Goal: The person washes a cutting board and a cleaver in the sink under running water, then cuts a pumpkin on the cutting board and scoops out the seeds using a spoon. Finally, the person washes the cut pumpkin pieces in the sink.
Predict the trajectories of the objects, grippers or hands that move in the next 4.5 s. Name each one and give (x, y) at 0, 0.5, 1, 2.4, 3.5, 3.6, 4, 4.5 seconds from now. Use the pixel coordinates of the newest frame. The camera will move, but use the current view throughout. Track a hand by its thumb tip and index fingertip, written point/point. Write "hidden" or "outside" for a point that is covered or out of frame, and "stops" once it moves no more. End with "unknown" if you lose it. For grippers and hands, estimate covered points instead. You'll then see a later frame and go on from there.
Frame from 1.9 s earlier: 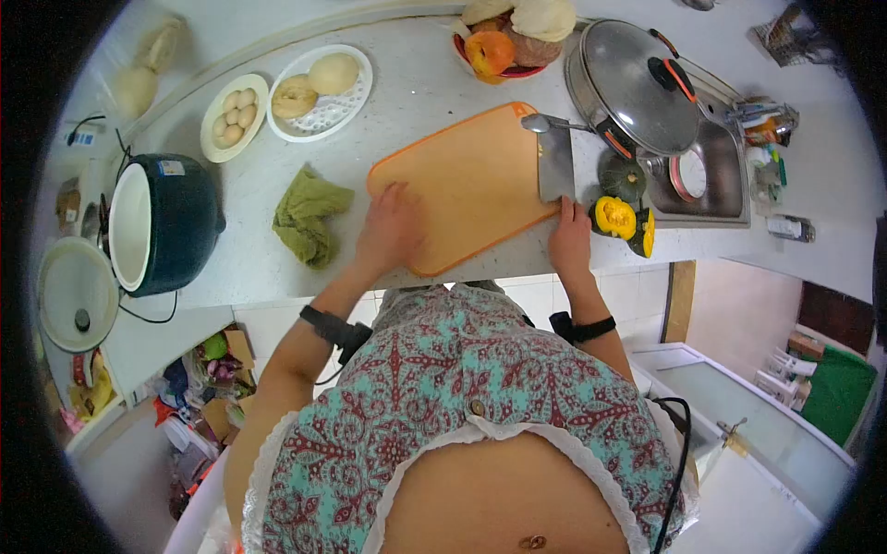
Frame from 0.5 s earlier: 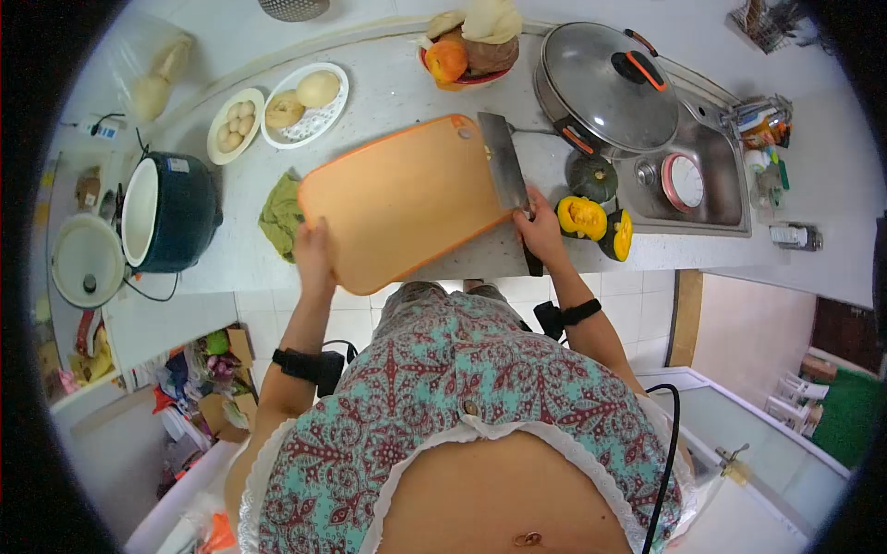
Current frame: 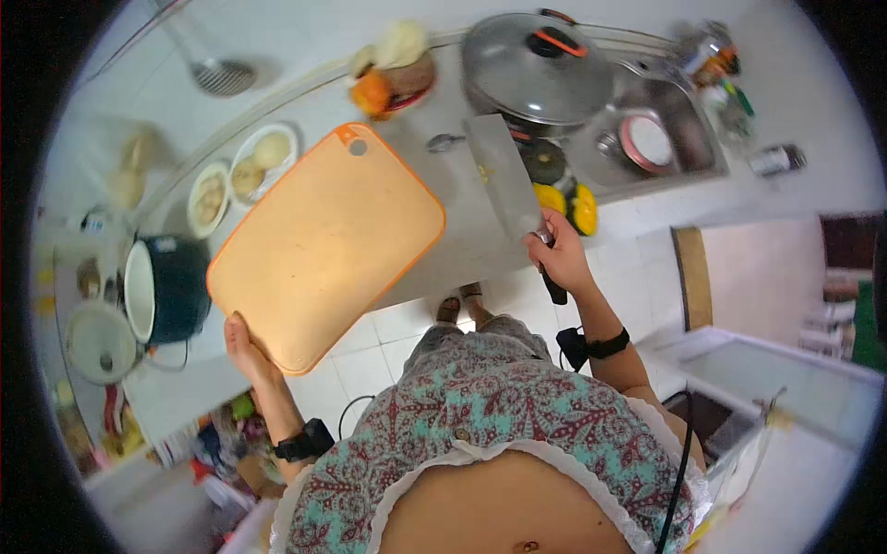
orange cutting board: (324, 247) (621, 139) (700, 120) (676, 107) (659, 104) (658, 104) (681, 103) (679, 100)
steel cleaver with black handle: (509, 187) (711, 194) (711, 146) (700, 98) (696, 104) (697, 102) (682, 105) (683, 104)
chrome faucet lever: hidden (689, 79) (689, 79) (708, 81) (718, 78) stops
left hand: (233, 316)/(239, 307) (488, 155)/(493, 156) (633, 115)/(631, 119) (617, 121)/(618, 120) (604, 130)/(603, 127) (603, 131)/(602, 128) (623, 120)/(625, 118) (617, 115)/(619, 115)
right hand: (528, 236)/(531, 216) (713, 224)/(713, 218) (721, 145)/(723, 129) (707, 106)/(705, 90) (711, 122)/(710, 121) (712, 118)/(712, 118) (701, 121)/(699, 118) (702, 122)/(698, 118)

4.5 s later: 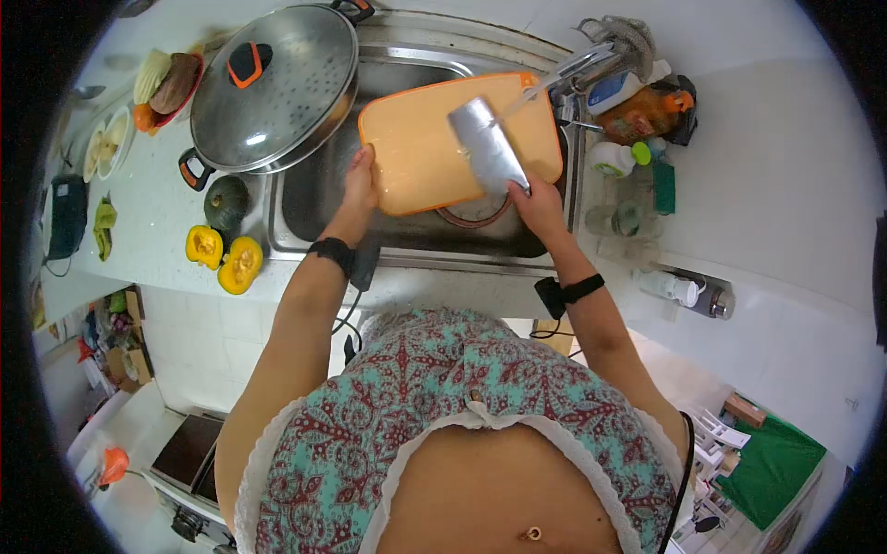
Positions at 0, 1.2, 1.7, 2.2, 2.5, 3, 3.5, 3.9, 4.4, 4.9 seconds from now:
orange cutting board: (457, 143) (467, 164) stops
steel cleaver with black handle: (491, 150) (511, 140) (504, 141) stops
left hand: (368, 146)/(376, 145) (398, 129)/(383, 122) (493, 145)/(488, 149) (476, 125)/(488, 128) (478, 125)/(486, 128) (450, 120)/(455, 123) (483, 131)/(481, 136) (487, 126)/(490, 130) (488, 136)/(485, 132) (478, 124)/(477, 127)
right hand: (508, 186)/(515, 178) (526, 168)/(527, 173) stops

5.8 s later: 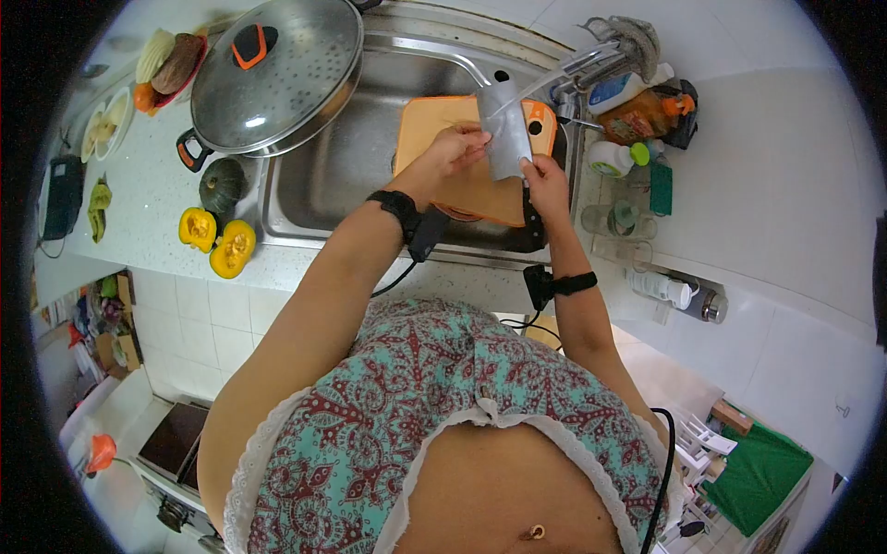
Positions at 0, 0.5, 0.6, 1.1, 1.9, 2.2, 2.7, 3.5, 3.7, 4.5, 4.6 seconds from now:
orange cutting board: (471, 157) (471, 157) (471, 157) (471, 157) (471, 157) (471, 157) (471, 157) (444, 151) (423, 149) (422, 159) (425, 161)
steel cleaver with black handle: (506, 137) (505, 138) (504, 139) (503, 139) (505, 131) (505, 128) (499, 126) (512, 129) (521, 126) (490, 126) (498, 131)
left hand: (485, 127)/(484, 127) (481, 122)/(482, 124) (480, 117)/(481, 119) (486, 124)/(481, 128) (492, 140)/(481, 144) (494, 145)/(483, 143) (480, 135)/(476, 141) (352, 141)/(360, 154) (333, 150)/(342, 164) stops
right hand: (521, 164)/(524, 166) (520, 165)/(524, 167) (519, 166)/(524, 168) (519, 167)/(525, 168) (520, 156)/(522, 160) (517, 153)/(522, 156) (515, 149)/(518, 153) (529, 152)/(531, 162) (539, 149)/(537, 154) (535, 163)/(531, 149) (540, 169)/(540, 156)

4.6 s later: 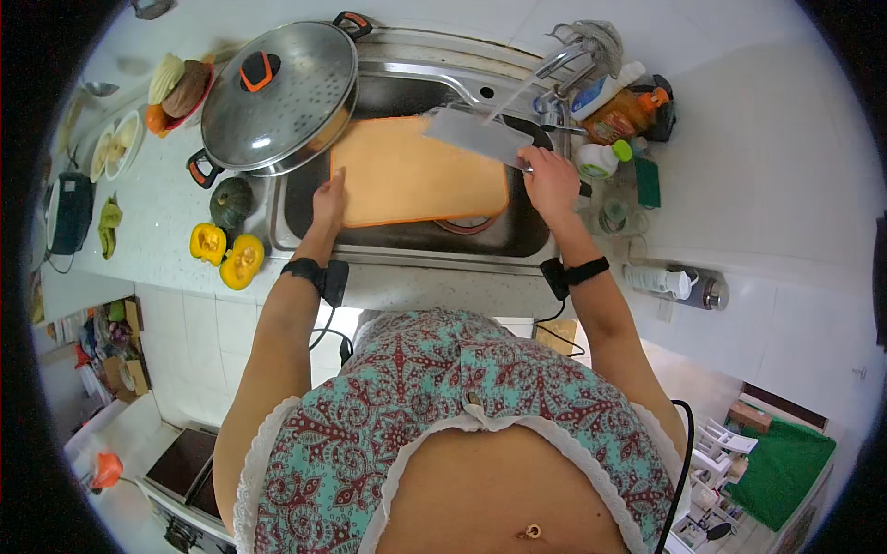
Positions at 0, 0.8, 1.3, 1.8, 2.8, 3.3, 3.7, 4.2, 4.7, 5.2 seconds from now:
orange cutting board: (420, 170) (417, 194) (424, 186) (425, 162) (285, 224) (140, 240) (157, 215) (166, 215) stops
steel cleaver with black handle: (485, 138) (538, 114) (545, 132) (518, 199) (288, 209) (182, 228) (151, 205) (152, 197) (160, 210) (160, 210)
left hand: (339, 171)/(346, 182) (340, 186)/(348, 197) (336, 197)/(345, 205) (355, 205)/(364, 220) (179, 226)/(199, 224) (100, 264)/(110, 261) (112, 233)/(120, 235) (103, 218)/(101, 216) (122, 132)/(122, 116) (119, 177)/(121, 168)
right hand: (527, 171)/(526, 158) (543, 134)/(549, 140) (555, 154)/(563, 166) (527, 222)/(531, 231) (417, 251)/(420, 254) (161, 281)/(163, 280) (133, 245)/(135, 224) (139, 236)/(137, 220) (135, 210)/(137, 190) (139, 104)/(146, 71)

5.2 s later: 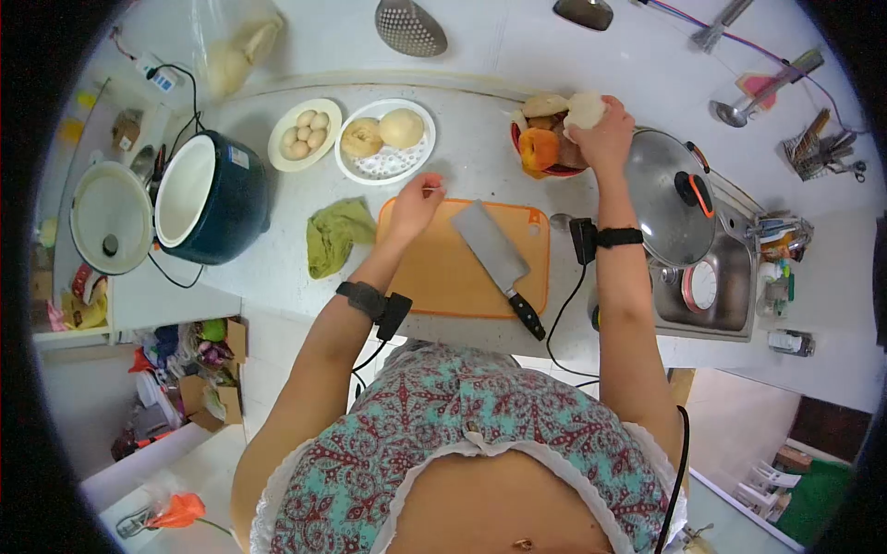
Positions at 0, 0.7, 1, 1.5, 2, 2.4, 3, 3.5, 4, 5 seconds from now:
steel cleaver with black handle: (495, 256) (495, 256) (495, 256) (495, 256) (495, 256) (495, 256) (495, 256) (495, 256) (495, 256) (472, 245)
brown pumpkin chunk: (575, 150) (575, 150) (575, 150) (575, 150) (575, 150) (575, 150) (578, 136) (596, 139) (523, 231) (442, 265)
pale cabbage piece: (588, 112) (492, 141) (390, 136) (379, 153) (374, 150) (360, 153) (369, 151) stops
yellowish cabbage leaf piece: (543, 105) (543, 105) (540, 104) (537, 96) (418, 132) (393, 155) (402, 154) stops
left hand: (444, 192)/(439, 180) (472, 125)/(491, 125) (386, 130)/(382, 132) (365, 144)/(355, 141) (377, 167)/(344, 137) (344, 167)/(329, 152) (352, 162)/(346, 148) (397, 213)/(398, 199) (501, 263)/(504, 221) (436, 296)/(420, 246)
right hand: (571, 127)/(603, 98) (504, 136)/(516, 115) (547, 108)/(548, 85) (544, 97)/(542, 79) (420, 128)/(437, 112) (389, 160)/(396, 136) (569, 123)/(600, 123) (602, 125)/(608, 134) (506, 262)/(567, 216) (489, 307)/(493, 309)

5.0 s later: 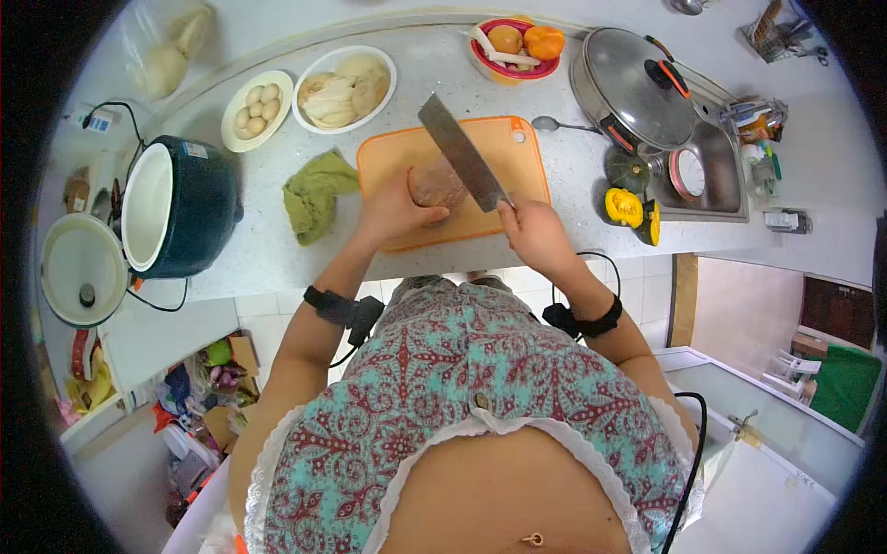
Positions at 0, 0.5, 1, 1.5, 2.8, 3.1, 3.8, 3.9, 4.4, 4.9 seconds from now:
steel cleaver with black handle: (464, 155) (460, 165) (465, 175) (460, 167) (447, 180) (452, 184) (437, 167) (436, 165) (431, 158) (428, 163)
brown pumpkin chunk: (437, 187) (438, 195) (434, 193) (434, 193) (434, 193) (434, 193) (442, 188) (440, 188) (427, 178) (411, 169)
left hand: (442, 213)/(410, 170) (440, 206)/(406, 160) (487, 122)/(490, 109) (473, 115)/(479, 109) (458, 126)/(466, 114) (463, 135)/(476, 116) (451, 202)/(428, 154) (445, 198)/(419, 159) (427, 168)/(399, 149) (395, 144)/(389, 147)
right hand: (502, 206)/(505, 211) (494, 206)/(504, 212) (495, 200)/(501, 206) (486, 190)/(496, 197) (461, 204)/(473, 210) (465, 213)/(476, 215) (459, 210)/(469, 217) (457, 210)/(467, 217) (448, 198)/(461, 202) (448, 201)/(459, 202)

